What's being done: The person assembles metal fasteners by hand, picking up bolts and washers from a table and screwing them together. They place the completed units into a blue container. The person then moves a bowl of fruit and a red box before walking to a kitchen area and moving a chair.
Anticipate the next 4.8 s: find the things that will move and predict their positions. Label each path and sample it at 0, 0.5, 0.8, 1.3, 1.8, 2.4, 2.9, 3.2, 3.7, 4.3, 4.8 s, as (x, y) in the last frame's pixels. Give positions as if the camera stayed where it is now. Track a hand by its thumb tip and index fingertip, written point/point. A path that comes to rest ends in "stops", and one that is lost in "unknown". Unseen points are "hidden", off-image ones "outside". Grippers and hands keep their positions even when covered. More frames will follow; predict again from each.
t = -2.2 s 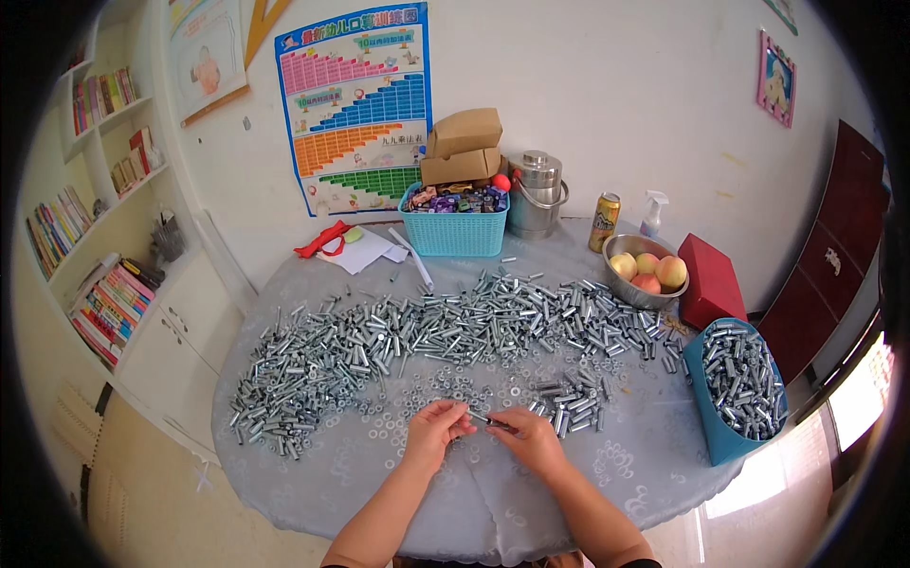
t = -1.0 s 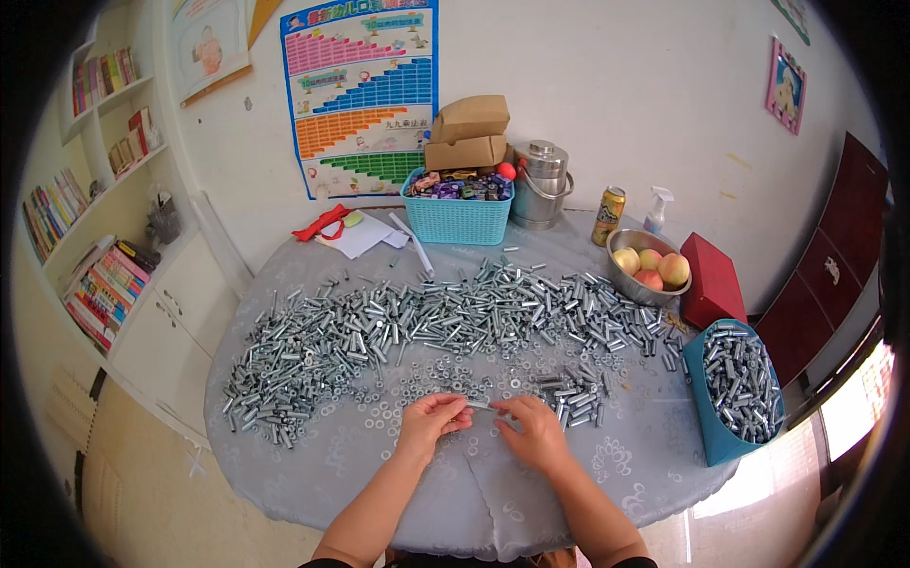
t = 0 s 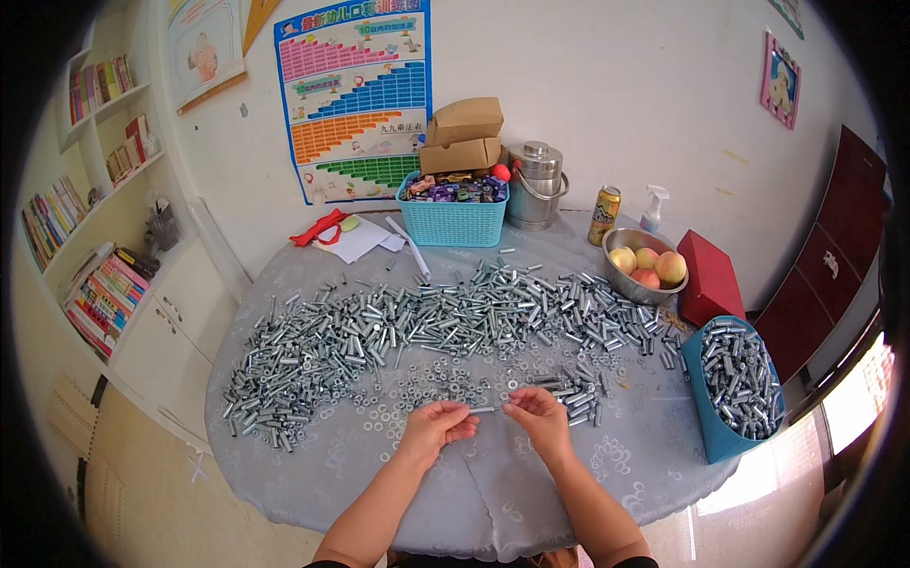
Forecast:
steel expansion bolt: (479, 410) (481, 410) (487, 409) (448, 386) (465, 398) (446, 388) (453, 389) (465, 398) (478, 409) (487, 416) (477, 405)
left hand: (463, 408)/(466, 408) (461, 410)/(468, 411) (471, 412)/(477, 409) (435, 391)/(439, 387) (449, 400)/(454, 399) (429, 391)/(436, 389) (435, 393)/(440, 391) (447, 401)/(451, 399) (459, 410)/(464, 409) (470, 415)/(473, 412) (458, 404)/(461, 403)
right hand: (506, 407)/(512, 396) (502, 409)/(503, 402) (505, 408)/(506, 402) (469, 442)/(469, 433) (489, 409)/(493, 400) (475, 422)/(474, 406) (479, 433)/(477, 421) (496, 410)/(501, 404) (495, 414)/(501, 406) (502, 407)/(500, 429) (507, 403)/(494, 405)

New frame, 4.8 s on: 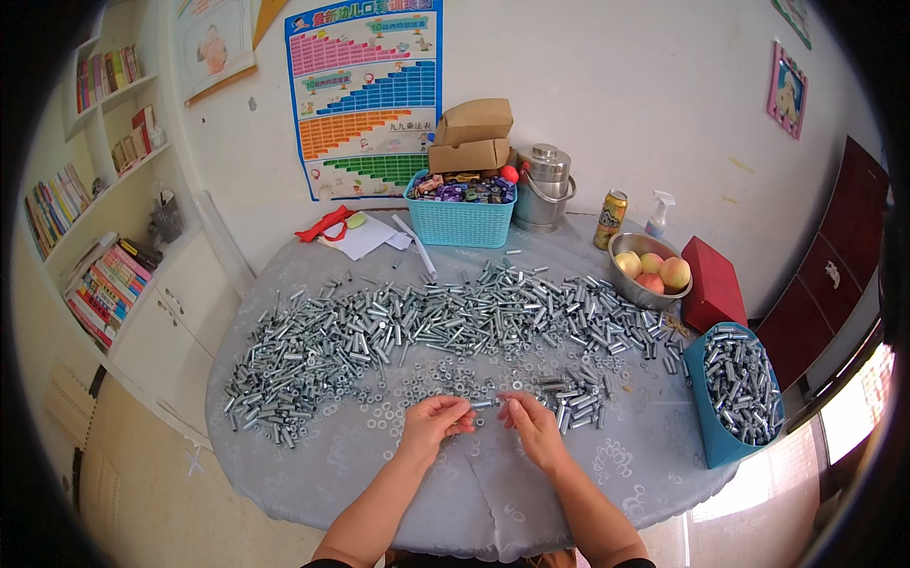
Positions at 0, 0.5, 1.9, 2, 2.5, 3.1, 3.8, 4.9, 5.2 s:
steel expansion bolt: hidden hidden hidden hidden hidden (459, 355) (472, 413) (451, 401) (450, 401)
left hand: (463, 403)/(466, 402) (464, 403)/(467, 403) (451, 388)/(446, 384) (449, 380)/(444, 376) (461, 337)/(455, 325) (463, 362)/(456, 357) (480, 418)/(475, 407) (468, 402)/(459, 395) (467, 401)/(458, 395)
right hand: (512, 403)/(499, 405) (514, 403)/(501, 407) (597, 370)/(603, 380) (598, 371)/(604, 380) (575, 390)/(579, 387) (512, 388)/(515, 372) (514, 398)/(515, 387) (490, 411)/(493, 403) (490, 409)/(494, 401)

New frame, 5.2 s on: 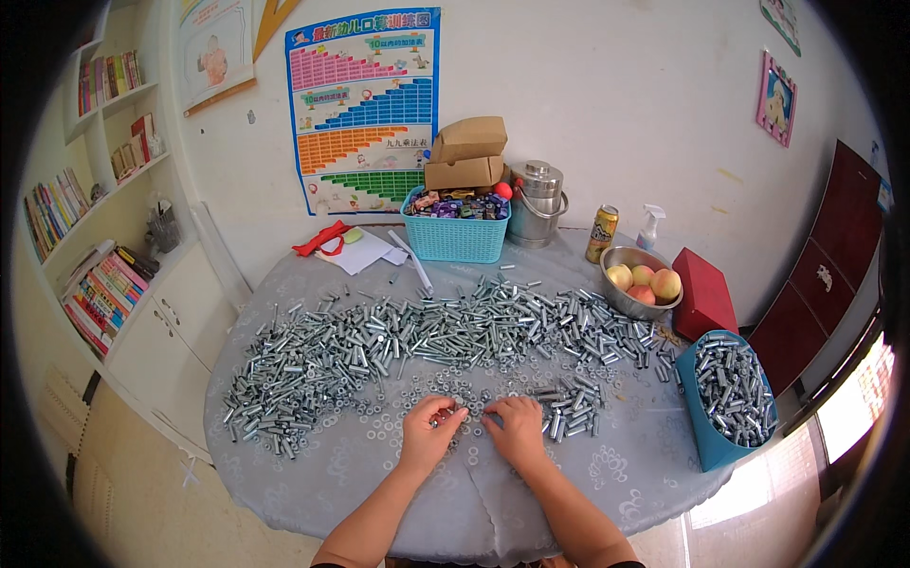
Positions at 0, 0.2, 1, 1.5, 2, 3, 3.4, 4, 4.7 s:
steel expansion bolt: (448, 412) (448, 412) (474, 416) (474, 416) (457, 406) (486, 425) (475, 412) (483, 418) (557, 406)
left hand: (465, 412)/(456, 406) (463, 411)/(456, 403) (459, 410)/(461, 407) (459, 413)/(465, 413) (445, 402)/(453, 406) (470, 417)/(474, 418) (457, 408)/(460, 412) (468, 416)/(470, 414) (446, 405)/(453, 400)
right hand: (486, 419)/(490, 412) (486, 422)/(490, 413) (492, 418)/(493, 414) (492, 420)/(490, 411) (485, 431)/(480, 418) (500, 417)/(500, 431) (504, 413)/(490, 426) (498, 416)/(488, 408) (552, 399)/(552, 394)

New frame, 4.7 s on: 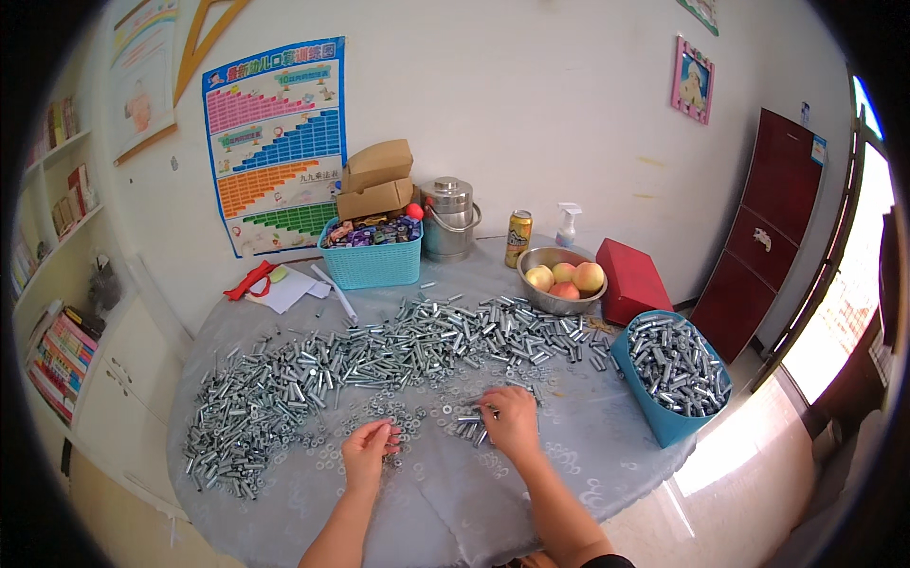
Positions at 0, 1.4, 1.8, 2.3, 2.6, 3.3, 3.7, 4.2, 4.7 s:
steel expansion bolt: hidden hidden (352, 397) (407, 429) (418, 431) (397, 426) (399, 426) (398, 427) (406, 431)
metal bolt sleeve: hidden (528, 368) (450, 399) (431, 422) (425, 430) hidden hidden hidden hidden
left hand: (385, 427)/(391, 421) (343, 396)/(337, 397) (356, 404)/(353, 392) (391, 428)/(387, 424) (397, 432)/(397, 429) (386, 430)/(389, 426) (388, 431)/(390, 427) stops
right hand: (487, 406)/(486, 401) (526, 377)/(528, 364) (456, 401)/(454, 385) (438, 429)/(444, 416) (433, 436)/(436, 422) (427, 466)/(425, 453) (426, 469)/(425, 457) (426, 469)/(424, 459) (434, 437)/(435, 432)

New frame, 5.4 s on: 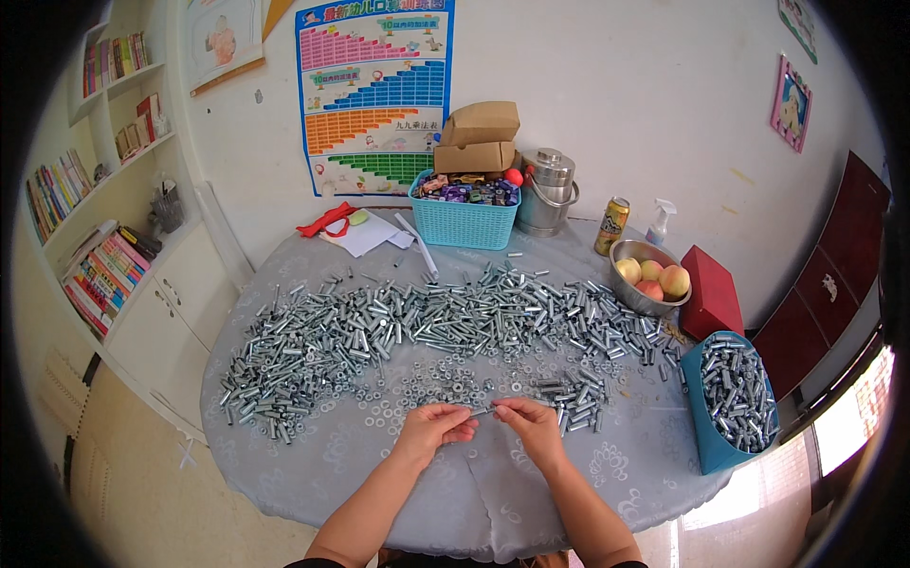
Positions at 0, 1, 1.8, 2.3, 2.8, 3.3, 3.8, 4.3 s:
steel expansion bolt: (479, 412) (463, 400) (487, 421) (477, 408) (491, 418) (550, 389) hidden hidden
left hand: (463, 412)/(469, 412) (451, 400)/(454, 400) (468, 415)/(473, 418) (458, 405)/(462, 408) (479, 423)/(479, 416) (459, 406)/(462, 402) (448, 396)/(451, 394) (397, 375)/(393, 373)
right hand: (500, 410)/(494, 404) (494, 419)/(492, 406) (500, 416)/(499, 422) (504, 407)/(491, 415) (500, 411)/(493, 411) (557, 385)/(559, 385) (650, 380)/(651, 371) (632, 378)/(633, 373)

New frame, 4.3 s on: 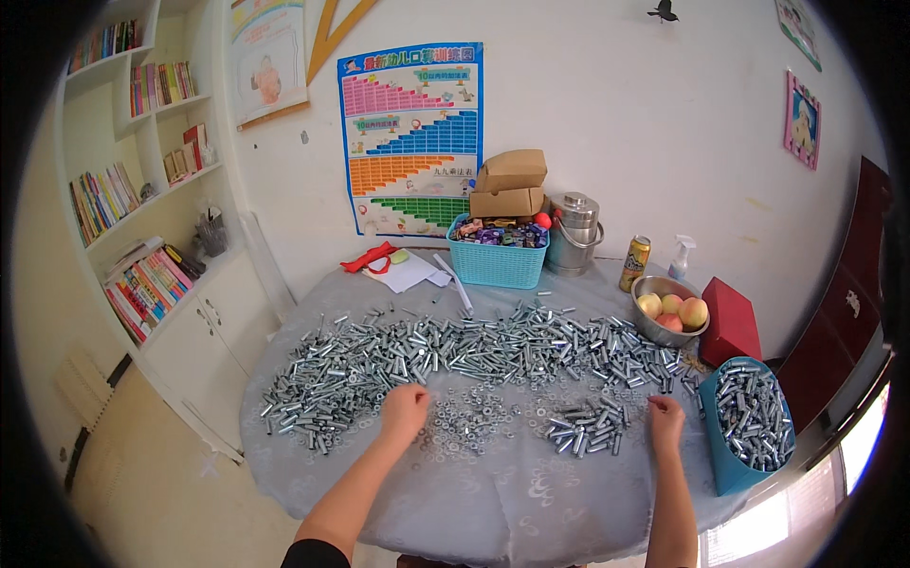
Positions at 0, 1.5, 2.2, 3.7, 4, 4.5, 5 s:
steel expansion bolt: hidden (507, 428) (486, 427) (466, 415) (469, 418) (474, 419) (488, 428)
left hand: (432, 399)/(427, 398) (490, 427)/(496, 429) (476, 419)/(489, 425) (457, 410)/(470, 414) (458, 411)/(472, 415) (461, 412)/(476, 417) (475, 421)/(490, 425)
right hand: (651, 405)/(652, 401) (527, 430)/(534, 419) (513, 439)/(514, 429) (505, 438)/(513, 430) (495, 448)/(496, 436) (501, 439)/(505, 433) (506, 430)/(508, 424)

